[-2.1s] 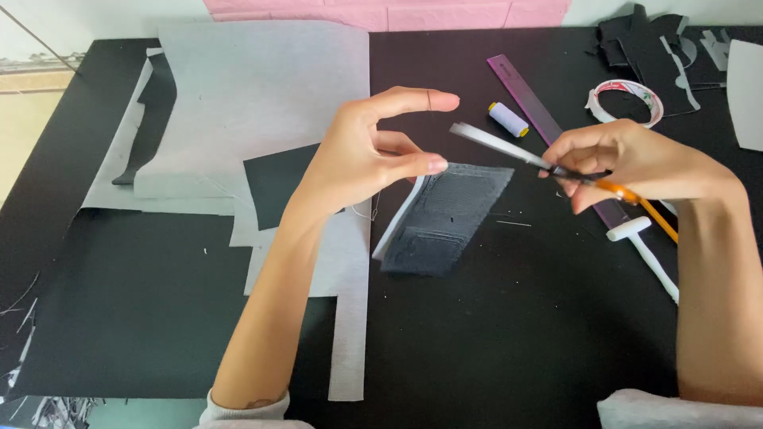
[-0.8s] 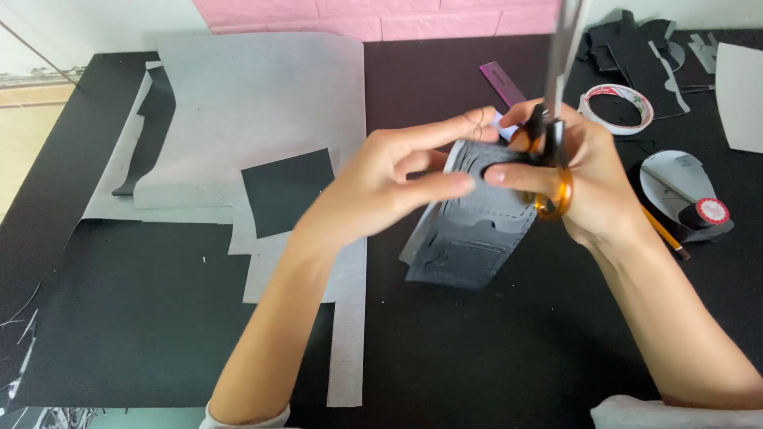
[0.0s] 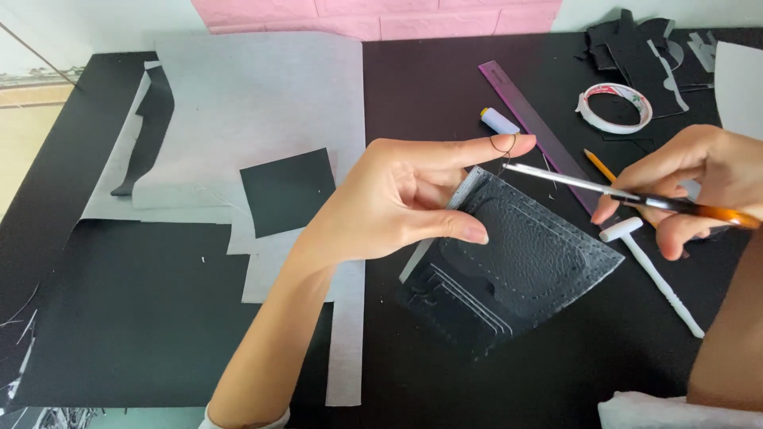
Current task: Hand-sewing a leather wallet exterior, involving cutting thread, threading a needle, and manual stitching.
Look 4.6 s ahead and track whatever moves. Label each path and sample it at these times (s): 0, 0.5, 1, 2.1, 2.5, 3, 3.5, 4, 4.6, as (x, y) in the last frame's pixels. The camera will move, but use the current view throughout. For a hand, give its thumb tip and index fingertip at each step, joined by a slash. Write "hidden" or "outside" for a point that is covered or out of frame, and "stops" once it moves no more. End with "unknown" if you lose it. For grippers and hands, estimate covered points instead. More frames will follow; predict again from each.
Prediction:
black leather wallet: (507, 260) (511, 273) (505, 250) (505, 239) (504, 237) (501, 237) (502, 247) (498, 245) (471, 235)
orange-handled scissors: (632, 198) (635, 210) (638, 214) (631, 223) (627, 221) (625, 224) (625, 234) (622, 233) (639, 133)
length of black thread: (503, 147) (507, 153) (508, 146) (511, 143) (504, 138) (500, 135) (507, 144) (504, 140) (406, 135)
left hand: (489, 234)/(515, 141) (493, 250)/(523, 149) (495, 239)/(519, 141) (497, 228)/(522, 136) (496, 225)/(515, 128) (491, 221)/(511, 125) (501, 234)/(522, 135) (498, 233)/(518, 131) (466, 215)/(452, 27)
right hand: (650, 260)/(597, 223) (643, 272)/(597, 233) (655, 282)/(609, 234) (665, 251)/(624, 257) (657, 224)/(621, 251) (631, 287)/(625, 262) (647, 295)/(615, 270) (614, 296)/(618, 268) (640, 185)/(592, 178)

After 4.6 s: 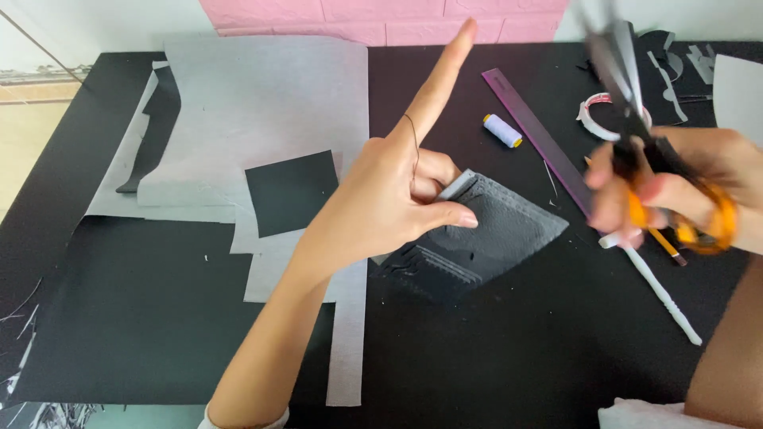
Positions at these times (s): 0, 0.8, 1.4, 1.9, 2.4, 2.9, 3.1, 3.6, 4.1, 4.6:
black leather wallet: (475, 236) (483, 233) (484, 216) (479, 197) (447, 259) (556, 204) (501, 190) (525, 203) (494, 211) (481, 238)
orange-handled scissors: (641, 137) (541, 137) (553, 134) (566, 122) (566, 184) (552, 139) stops
length of black thread: (412, 137) (463, 157) (382, 201) hidden hidden hidden hidden hidden hidden (430, 169)
left hand: (470, 217)/(461, 34) (474, 177)/(471, 174) (417, 148)/(394, 192) (496, 200)/(486, 161) (465, 252)/(469, 224) (532, 266)/(527, 270) (520, 210)/(513, 207) (472, 273)/(463, 238) (440, 240)/(435, 211) (437, 233)/(430, 201)
right hand: (641, 191)/(593, 184) (512, 199)/(516, 170) (522, 190)/(523, 157) (512, 172)/(514, 129) (575, 207)/(573, 180) (593, 194)/(513, 196) (550, 214)/(538, 185) (511, 246)/(525, 214) (564, 210)/(536, 192) (515, 246)/(515, 209)

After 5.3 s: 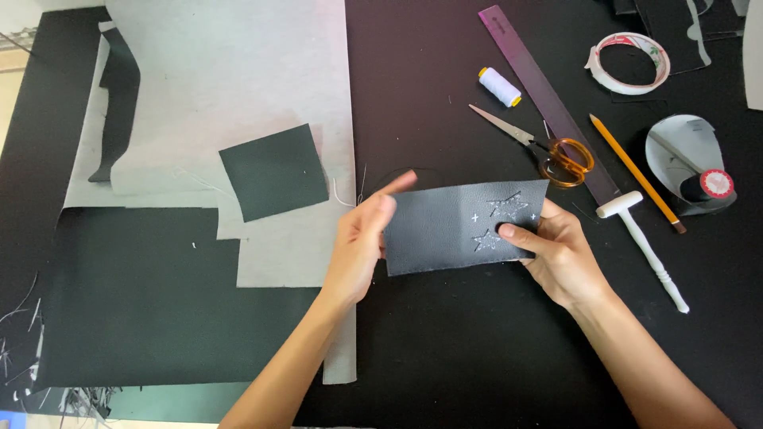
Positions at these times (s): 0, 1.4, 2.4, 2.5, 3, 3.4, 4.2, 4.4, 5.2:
black leather wallet: (465, 226) (496, 202) (477, 214) (475, 224) (446, 248) (453, 242) (443, 226) (449, 225) (464, 234)
left hand: (387, 198)/(407, 180) (434, 232)/(442, 205) (425, 241)/(439, 210) (443, 261)/(437, 193) (463, 264)/(445, 221) (449, 249)/(442, 228) (425, 237)/(430, 222) (405, 222)/(403, 225) (412, 214)/(411, 198)
right hand: (499, 230)/(496, 194) (540, 209)/(533, 184) (506, 214)/(505, 188) (498, 224)/(496, 201) (458, 268)/(457, 233) (472, 245)/(464, 239) (493, 221)/(482, 204) (519, 218)/(502, 204) (507, 231)/(502, 218)

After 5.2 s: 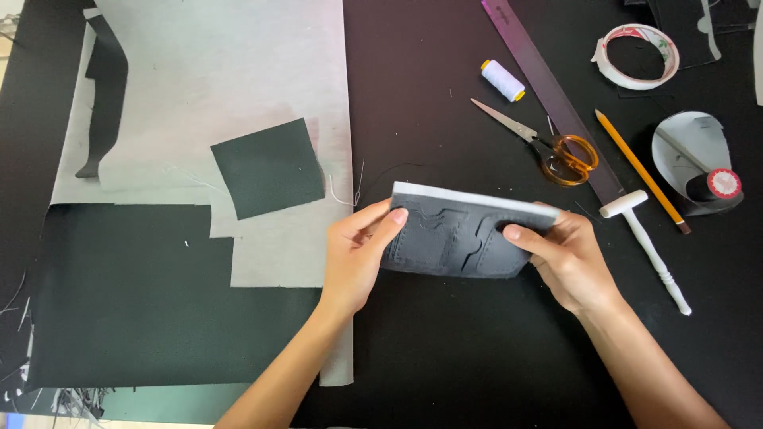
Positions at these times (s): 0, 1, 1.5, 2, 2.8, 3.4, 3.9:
black leather wallet: (465, 234) (463, 233) (505, 245) (467, 248) (444, 278) (451, 312) (451, 312)
left hand: (412, 215)/(411, 197) (412, 239)/(409, 220) (417, 249)/(448, 293) (443, 244)/(432, 208) (430, 235)/(428, 219) (378, 210)/(381, 201) (377, 230)/(377, 223)
right hand: (510, 232)/(505, 218) (483, 266)/(483, 240) (559, 223)/(527, 251) (479, 248)/(481, 231) (476, 271)/(460, 244) (504, 204)/(512, 200) (510, 193)/(510, 201)

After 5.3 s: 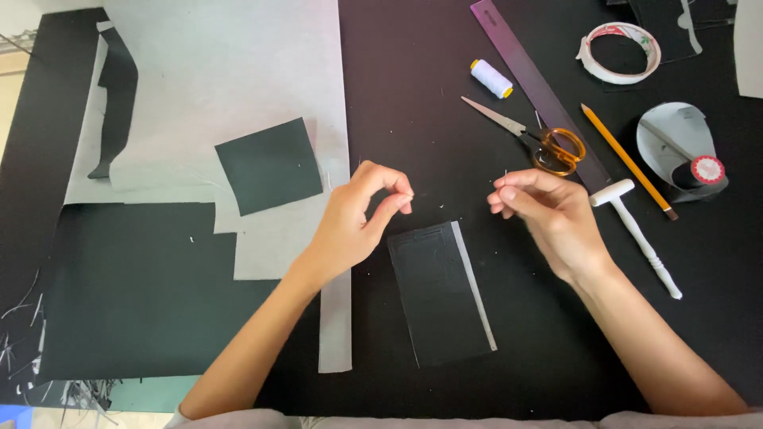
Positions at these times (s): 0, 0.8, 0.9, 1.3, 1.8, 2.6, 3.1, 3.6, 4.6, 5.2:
sewing needle: (505, 179) (502, 149) (496, 150) (476, 186) (475, 190) hidden hidden (423, 168) (488, 220) (512, 255)
length of black thread: (412, 203) (473, 187) (473, 189) (473, 197) (475, 198) (395, 180) (420, 169) (438, 161) (495, 210) (530, 260)
left hand: (405, 196)/(409, 197) (460, 189)/(462, 165) (460, 189)/(458, 162) (463, 195)/(459, 190) (467, 195)/(467, 195) (317, 105)/(339, 103) (320, 101)/(329, 94) (427, 156)/(420, 134) (475, 226)/(461, 168) (504, 273)/(420, 221)
right hand: (502, 193)/(495, 188) (500, 163)/(504, 155) (494, 166)/(503, 130) (486, 189)/(482, 179) (480, 198)/(476, 194) (436, 210)/(422, 204) (639, 42)/(611, 41) outside (514, 208)/(512, 194) (547, 256)/(542, 248)

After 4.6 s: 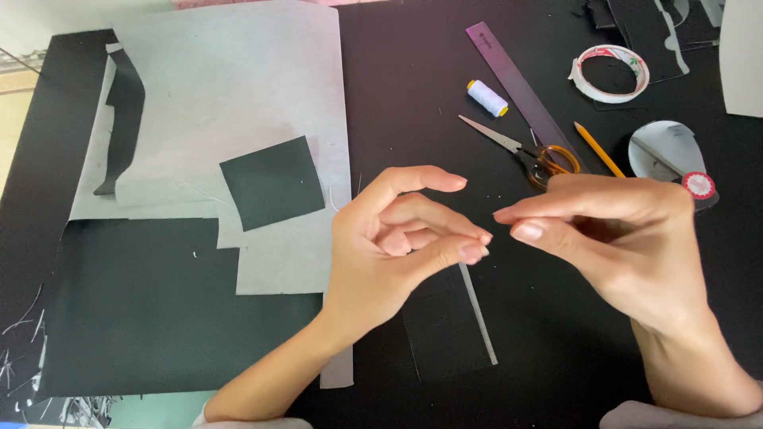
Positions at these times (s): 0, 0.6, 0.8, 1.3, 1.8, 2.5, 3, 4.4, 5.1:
sewing needle: (486, 242) (521, 280) (516, 278) (518, 288) (520, 293) (514, 291) (504, 283) (480, 243) (457, 212)
length of black thread: (494, 226) (526, 277) (520, 278) (520, 287) (522, 291) (516, 289) (508, 279) (484, 243) (467, 208)
left hand: (475, 243)/(461, 188) (503, 290)/(423, 241) (502, 288)/(411, 243) (516, 297)/(498, 280) (519, 303)/(496, 290) (517, 301)/(480, 293) (509, 291)/(461, 296) (464, 235)/(452, 252) (442, 210)/(458, 190)
right hand: (512, 225)/(509, 212) (544, 272)/(538, 265) (537, 281)/(528, 264) (539, 293)/(521, 270) (544, 299)/(521, 276) (541, 303)/(512, 273) (537, 280)/(516, 263) (495, 235)/(492, 230) (667, 118)/(649, 116)

